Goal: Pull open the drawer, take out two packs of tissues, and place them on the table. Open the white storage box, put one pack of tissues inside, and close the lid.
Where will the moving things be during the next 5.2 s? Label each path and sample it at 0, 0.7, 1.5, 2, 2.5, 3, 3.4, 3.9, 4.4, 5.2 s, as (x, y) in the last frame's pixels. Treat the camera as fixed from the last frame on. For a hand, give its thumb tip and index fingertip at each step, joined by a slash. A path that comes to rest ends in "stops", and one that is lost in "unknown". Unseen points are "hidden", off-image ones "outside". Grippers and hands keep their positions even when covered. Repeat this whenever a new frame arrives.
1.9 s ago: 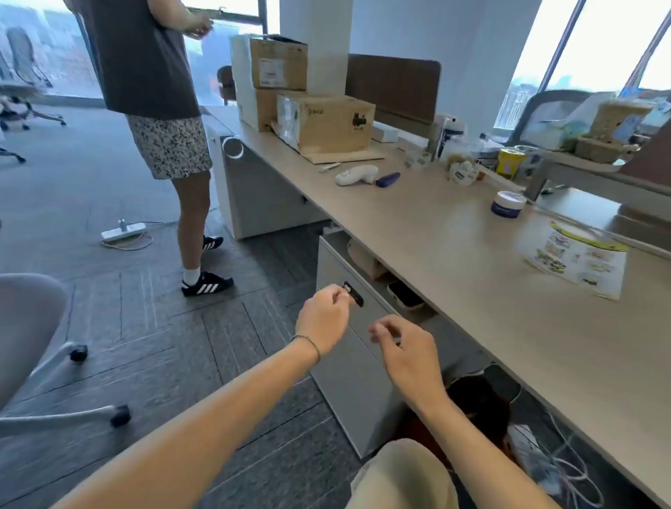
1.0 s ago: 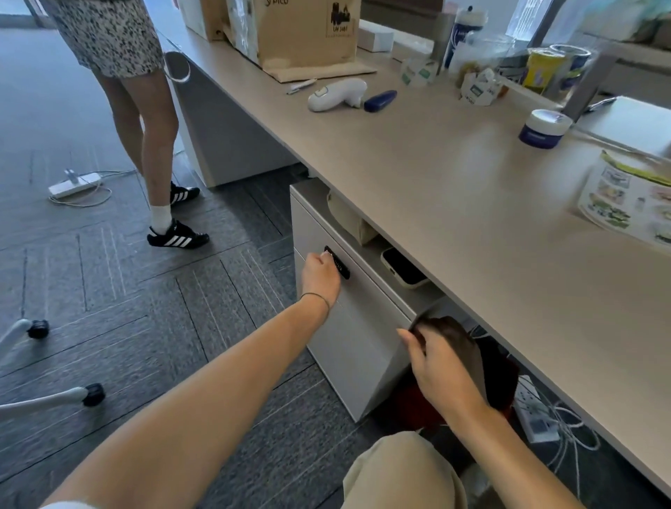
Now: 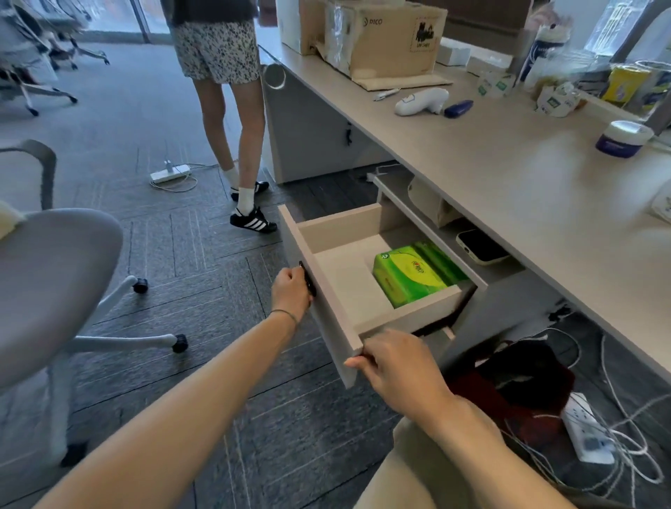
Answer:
light wooden drawer: (362, 283) (336, 297) stops
green tissue pack: (407, 277) (407, 277) (363, 294) (336, 280) (325, 298) (321, 294) (355, 228) (496, 157) (517, 181) (510, 177)
green tissue pack: (440, 262) (440, 262) (421, 258) (414, 258) (390, 263) (362, 213) (472, 161) (670, 188) (667, 211) (670, 213)
left hand: (298, 270)/(303, 280) (227, 274)/(227, 264) (343, 313)/(380, 273) (332, 310)/(337, 256) (316, 320)/(332, 269) (317, 320)/(324, 267) (352, 263)/(354, 202) (498, 188)/(510, 129) (524, 205)/(537, 153) outside
right hand: (343, 359)/(371, 368) (302, 355)/(335, 363) (412, 279)/(412, 291) (400, 285)/(408, 257) (379, 289)/(389, 247) (351, 243)/(359, 183) (455, 195)/(463, 114) (640, 200)/(632, 136) (647, 221)/(635, 169) outside

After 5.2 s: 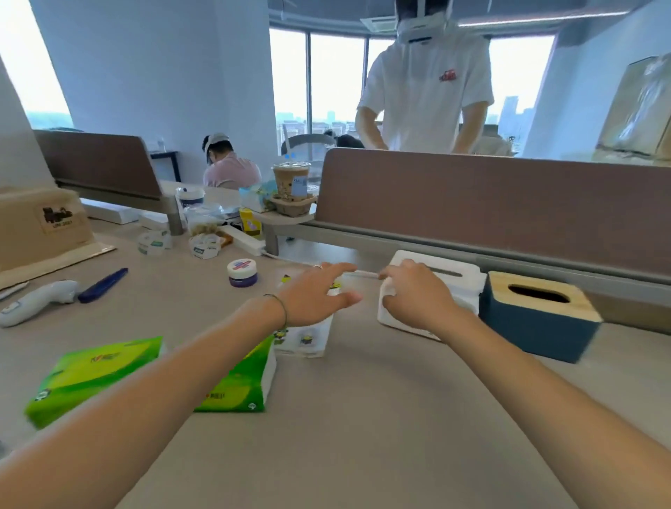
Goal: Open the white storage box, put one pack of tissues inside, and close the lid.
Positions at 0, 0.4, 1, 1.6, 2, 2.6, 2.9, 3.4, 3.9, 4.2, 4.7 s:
white storage box: (425, 310) (426, 316) (411, 347) (395, 383) (395, 382) (395, 381) (393, 383) (407, 366) stops
white slotted lid: (437, 273) (429, 278) (407, 295) (399, 321) (400, 321) (402, 316) (399, 322) (415, 313) (564, 374) (590, 407) (590, 407)
left hand: (363, 292)/(356, 267) (413, 308)/(420, 289) (397, 333)/(409, 313) (376, 381)/(367, 340) (366, 371)/(349, 374) (372, 374)/(347, 365) (363, 363)/(354, 362) (394, 348)/(384, 348) (559, 411)/(555, 409) (583, 437)/(575, 435) (582, 454)/(572, 449)
right hand: (389, 295)/(380, 276) (453, 314)/(434, 303) (435, 344)/(416, 321) (407, 380)/(392, 358) (405, 375)/(396, 380) (407, 379)/(393, 372) (395, 367)/(386, 366) (449, 362)/(430, 351) (644, 444)/(606, 420) outside/(640, 459) (653, 482)/(626, 462)

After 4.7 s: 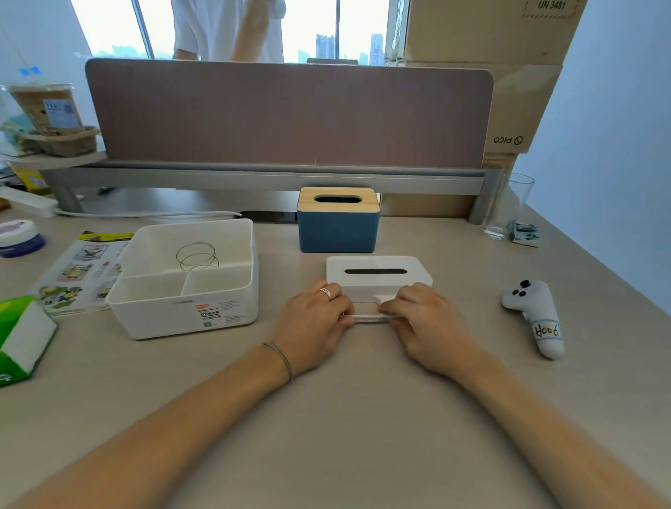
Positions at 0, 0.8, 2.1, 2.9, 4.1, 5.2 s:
green tissue pack: (21, 338) (21, 338) (14, 340) (186, 228) (204, 243) (204, 243)
left hand: (352, 316)/(347, 315) (202, 284)/(195, 257) outside (141, 261)/(146, 188) (242, 228)/(242, 189) (361, 275)/(359, 256)
right hand: (397, 320)/(384, 312) (228, 280)/(225, 243) outside (170, 254)/(148, 184) (261, 226)/(255, 196) (394, 299)/(397, 267)

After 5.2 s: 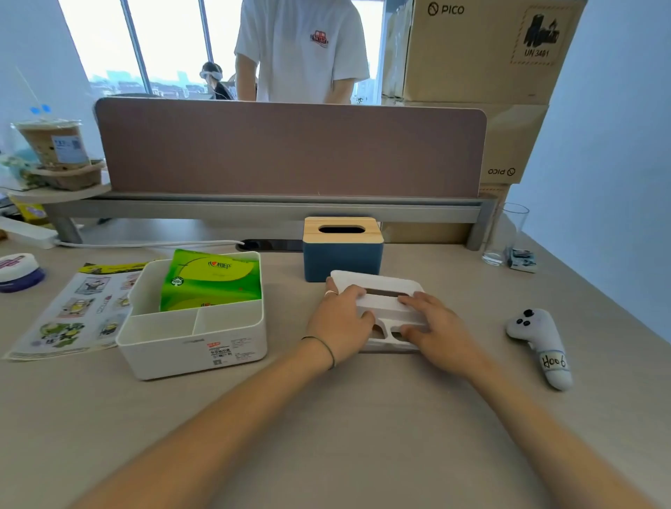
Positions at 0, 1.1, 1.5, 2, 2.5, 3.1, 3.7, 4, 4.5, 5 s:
green tissue pack: (212, 281) (212, 281) (212, 281) (212, 281) (212, 281) (212, 281) (202, 276) (206, 252) (209, 228) (209, 229)
white storage box: (196, 320) (196, 320) (196, 320) (196, 320) (196, 320) (196, 320) (199, 340) (203, 309) (210, 276) (208, 275)
white slotted lid: (379, 306) (198, 269) (185, 281) (193, 285) (204, 285) (207, 289) (202, 287) (208, 261) (211, 237) (206, 235)
left hand: (368, 306)/(366, 287) (174, 280)/(183, 256) (157, 295)/(164, 271) (158, 290)/(165, 278) (180, 268)/(178, 253) (184, 274)/(177, 249) (137, 301)/(149, 291) (144, 266)/(157, 263) (176, 246)/(174, 231) (170, 239)/(161, 218)
right hand: (401, 329)/(402, 297) (233, 297)/(226, 257) (209, 314)/(205, 271) (211, 306)/(211, 273) (199, 307)/(206, 260) (202, 276)/(220, 250) (250, 292)/(239, 275) (248, 267)/(237, 254) (227, 250)/(233, 227) (232, 244)/(234, 217)

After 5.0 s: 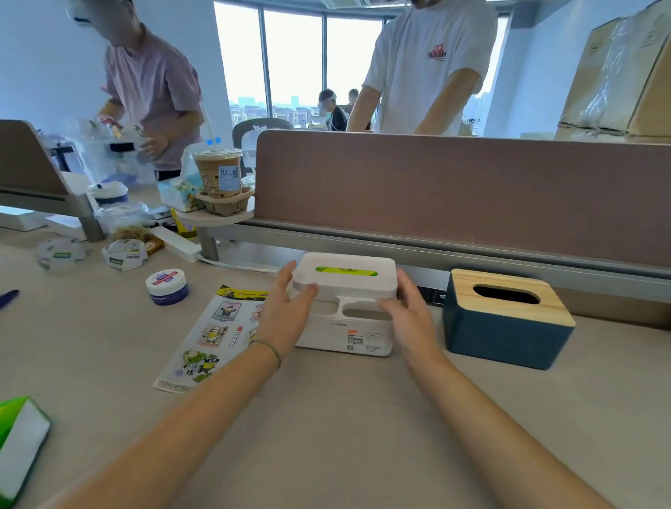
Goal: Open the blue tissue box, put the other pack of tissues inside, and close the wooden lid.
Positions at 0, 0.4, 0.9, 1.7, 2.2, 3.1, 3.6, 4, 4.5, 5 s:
blue tissue box: (505, 329) (505, 329) (502, 332) (501, 435) (493, 471) (493, 449) (493, 452) (497, 451) (495, 447) (519, 456)
wooden slotted lid: (508, 296) (508, 296) (501, 293) (497, 363) (481, 390) (486, 378) (487, 377) (487, 377) (469, 372) (480, 349)
left hand: (313, 283)/(306, 258) (465, 291)/(458, 256) (495, 325)/(498, 290) (494, 423)/(496, 368) (501, 487)/(478, 352) (449, 458)/(429, 341) (453, 460)/(431, 341) (453, 457)/(430, 342) (451, 457)/(430, 342) (509, 430)/(463, 304)
right hand: (378, 299)/(382, 266) (485, 303)/(483, 265) (510, 333)/(514, 299) (513, 433)/(519, 372) (492, 463)/(487, 385) (453, 465)/(444, 395) (448, 467)/(443, 399) (468, 470)/(472, 429) (448, 434)/(446, 393) (489, 407)/(470, 366)

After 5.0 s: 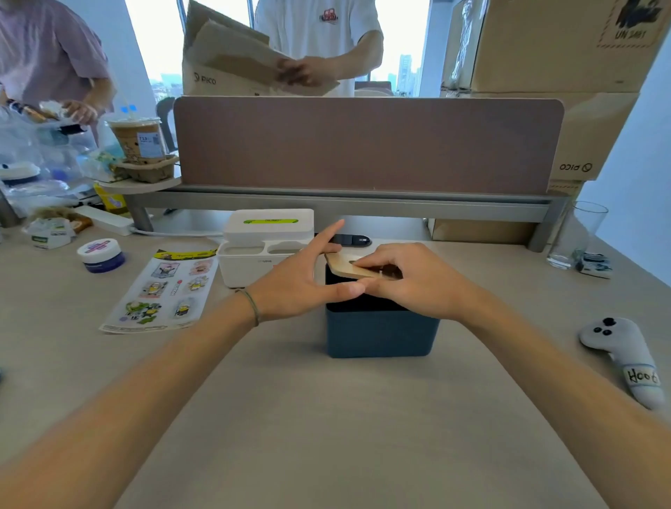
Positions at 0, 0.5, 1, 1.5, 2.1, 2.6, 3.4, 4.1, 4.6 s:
wooden slotted lid: (372, 262) (457, 259) (515, 318) (495, 335) (499, 341) (485, 332) (485, 332) hidden hidden
left hand: (363, 286)/(343, 219) (479, 297)/(463, 222) (579, 365)/(531, 298) (555, 381)/(505, 331) (529, 379)/(516, 333) (495, 324)/(492, 277) (185, 321)/(173, 277) outside outside
right hand: (355, 279)/(349, 262) (463, 295)/(452, 261) (554, 360)/(533, 324) (530, 381)/(512, 345) (535, 372)/(517, 343) (516, 325)/(498, 298) (214, 317)/(192, 292) outside outside

